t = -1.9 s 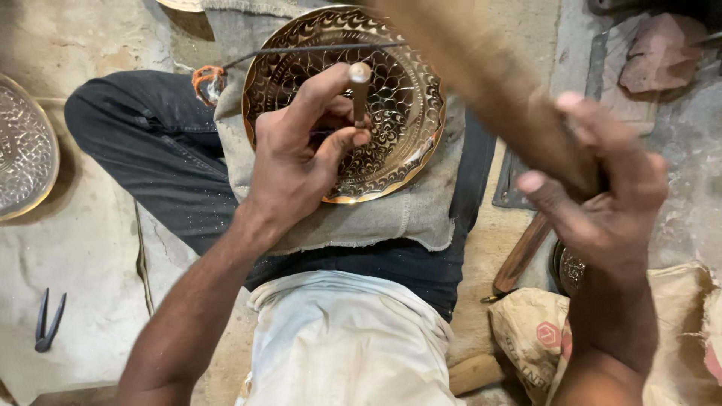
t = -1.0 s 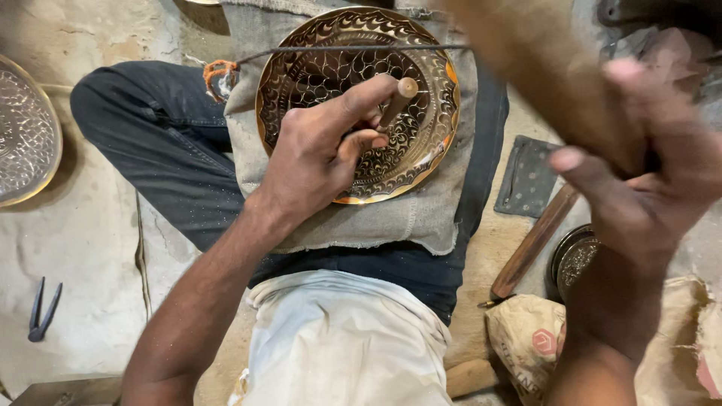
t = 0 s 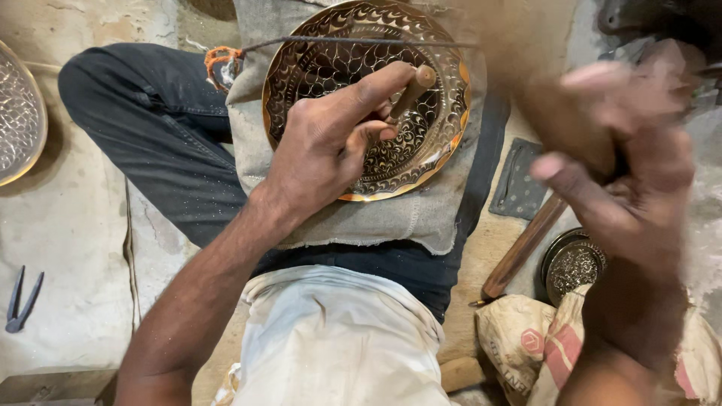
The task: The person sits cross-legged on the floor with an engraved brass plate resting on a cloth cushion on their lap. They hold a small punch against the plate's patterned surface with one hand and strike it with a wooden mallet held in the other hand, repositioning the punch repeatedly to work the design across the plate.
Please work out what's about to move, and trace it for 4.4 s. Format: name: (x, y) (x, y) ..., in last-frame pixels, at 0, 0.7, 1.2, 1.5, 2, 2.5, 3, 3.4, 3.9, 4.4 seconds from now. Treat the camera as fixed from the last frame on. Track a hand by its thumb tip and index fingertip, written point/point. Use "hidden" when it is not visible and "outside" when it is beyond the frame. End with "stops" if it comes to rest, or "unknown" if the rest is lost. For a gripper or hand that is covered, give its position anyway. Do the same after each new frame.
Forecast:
long wooden mallet stick: (541, 73) (508, 76) (572, 58) (645, 38) (538, 43) (531, 78) (478, 92) (438, 103) (442, 113) (417, 120)
brown-handled punch: (411, 95) (414, 94) (415, 98) outside hidden hidden hidden hidden hidden hidden
dark-handled punch with steel cap: hidden hidden outside outside outside (373, 106) (374, 130) (378, 140) stops
left hand: (372, 120)/(402, 71) (364, 123)/(403, 70) (367, 123)/(409, 69) (314, 3)/outside outside (378, 143)/(388, 93) (371, 153)/(386, 107) (370, 163)/(384, 121) (371, 162)/(386, 121) (352, 156)/(394, 121)
right hand: (542, 157)/(588, 97) (550, 166)/(595, 97) (556, 163)/(611, 90) (584, 166)/(646, 115) (520, 164)/(563, 116) (510, 171)/(557, 125) (476, 188)/(517, 144) (458, 199)/(495, 154) (459, 204)/(497, 156) (444, 215)/(474, 160)

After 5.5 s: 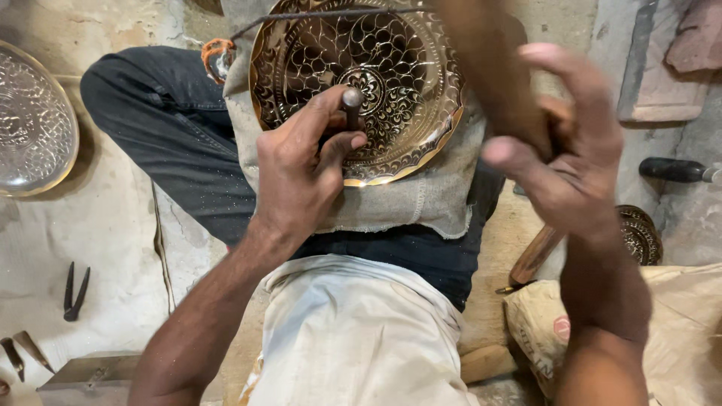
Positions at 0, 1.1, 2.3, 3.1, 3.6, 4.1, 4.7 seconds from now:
long wooden mallet stick: (491, 62) (384, 83) (537, 91) (507, 132) (456, 135) (476, 142) (439, 160)
dark-handled punch with steel cap: (352, 113) (354, 118) (368, 111) (387, 125) (388, 127) (389, 128) (384, 132)
left hand: (351, 134)/(347, 100) (351, 130)/(354, 85) (358, 133)/(378, 87) (349, 138)/(392, 101) (345, 134)/(390, 103) (350, 137)/(393, 103) (368, 147)/(394, 112)
right hand: (499, 145)/(536, 60) (482, 174)/(475, 112) (492, 214)/(490, 162) (468, 227)/(470, 207) (449, 236)/(449, 220) (430, 249)/(435, 240) (429, 250)/(428, 230)

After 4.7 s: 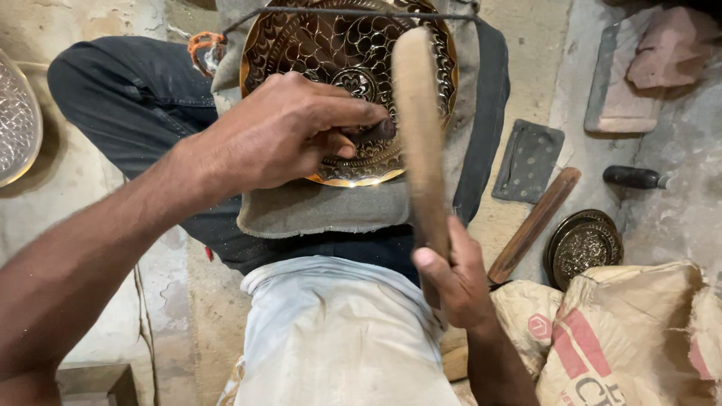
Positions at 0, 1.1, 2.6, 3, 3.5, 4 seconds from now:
long wooden mallet stick: (423, 164) (518, 107) (377, 70) (372, 77) (383, 68) (418, 58)
dark-handled punch with steel cap: (372, 134) (354, 113) (347, 113) (346, 117) (351, 111) (354, 114)
left hand: (357, 148)/(383, 115) (356, 131)/(367, 96) (339, 127)/(349, 86) (343, 126)/(351, 80) (338, 125)/(352, 92) (340, 133)/(351, 98)
right hand: (412, 251)/(411, 231) (463, 219)/(490, 178) (471, 138)/(472, 90) (471, 132)/(477, 88) (467, 139)/(475, 83) (471, 139)/(478, 88)

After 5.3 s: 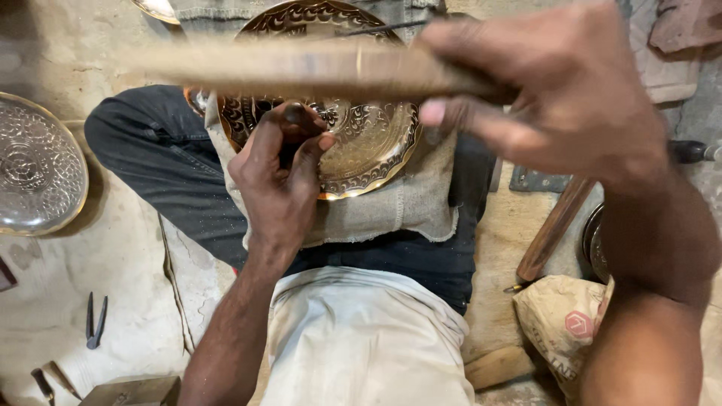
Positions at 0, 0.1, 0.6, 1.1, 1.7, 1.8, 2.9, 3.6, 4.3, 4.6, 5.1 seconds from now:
long wooden mallet stick: (327, 68) (361, 32) (327, 93) (325, 89) (431, 67) (488, 91) (457, 161) (492, 152) (449, 159) (544, 167) (576, 178)
dark-handled punch with steel cap: (300, 120) (302, 119) (301, 125) (301, 131) (269, 102) (354, 115) (373, 121) (378, 120) (381, 124) (387, 122) (376, 120)
left hand: (314, 135)/(315, 116) (310, 139)/(311, 114) (310, 142)/(311, 109) (320, 141)/(313, 124) (319, 123)/(312, 87) (347, 135)/(366, 103) (352, 130)/(377, 107) (356, 131)/(385, 99) (362, 138)/(393, 105) (362, 133)/(396, 108) (357, 139)/(380, 105)
right hand: (428, 128)/(424, 65) (429, 131)/(426, 70) (414, 121)/(410, 64) (425, 136)/(428, 68) (450, 159)/(463, 111) (456, 205)/(474, 160) (431, 245)/(437, 231) (421, 239)/(437, 220) (429, 244)/(442, 222) (457, 242)/(456, 222) (454, 248)/(458, 226)

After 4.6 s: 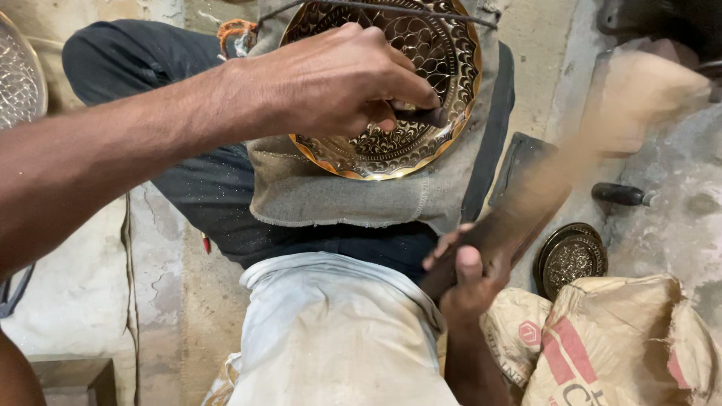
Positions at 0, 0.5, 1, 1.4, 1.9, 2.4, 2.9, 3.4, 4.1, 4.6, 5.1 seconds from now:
long wooden mallet stick: (547, 186) (576, 199) (453, 166) (462, 164) (556, 189) (505, 166) (531, 62) (486, 39) (362, 69) (332, 25) (322, 12)
dark-handled punch with steel cap: (421, 116) (414, 112) (412, 111) (414, 114) (415, 114) (415, 113) (316, 2) (324, 113) (311, 117) (315, 118) (316, 121)
left hand: (393, 122)/(433, 104) (390, 126)/(422, 98) (394, 124)/(429, 95) (390, 126)/(428, 97) (390, 123)/(428, 102) (392, 123)/(427, 100) (341, 55)/(330, 11) (343, 128)/(336, 97) (329, 131)/(322, 117) (331, 129)/(326, 108) (330, 133)/(327, 117)
right hand: (458, 243)/(455, 225) (456, 247)/(457, 229) (427, 243)/(433, 229) (421, 242)/(432, 220) (441, 242)/(446, 224) (436, 238)/(447, 225) (451, 147)/(497, 123) (462, 95)/(524, 44) (450, 136)/(449, 51) (463, 135)/(459, 51) (446, 140)/(432, 56)

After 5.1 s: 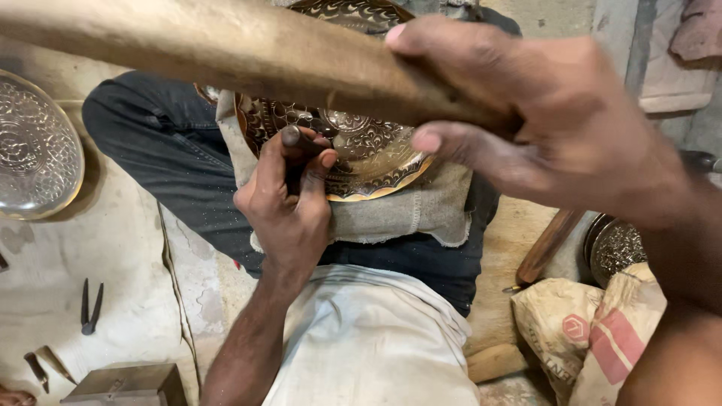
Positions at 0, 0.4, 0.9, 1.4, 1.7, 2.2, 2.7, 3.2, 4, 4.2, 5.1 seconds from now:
long wooden mallet stick: (259, 51) (266, 76) (262, 64) (281, 81) (325, 56) (377, 48) (359, 83) (390, 58) (391, 54) (377, 82) (528, 36)
dark-handled punch with steel cap: (301, 142) (304, 141) (309, 140) (306, 139) (312, 118) (331, 115) (332, 119) (336, 114) (345, 110) (342, 113) (364, 101)
left hand: (319, 151)/(311, 137) (316, 155)/(312, 130) (322, 154)/(316, 138) (320, 148)/(311, 130) (324, 134)/(319, 106) (327, 134)/(331, 104) (327, 138)/(332, 113) (330, 133)/(334, 99) (326, 135)/(343, 97) (326, 131)/(341, 97) (338, 119)/(364, 89)
right hand: (420, 156)/(391, 68) (425, 159)/(410, 70) (442, 167)/(419, 90) (431, 164)/(412, 70) (461, 154)/(468, 48) (449, 153)/(462, 64) (453, 158)/(465, 83) (450, 153)/(478, 74) (469, 167)/(482, 92) (465, 163)/(476, 88) (497, 155)/(541, 79)

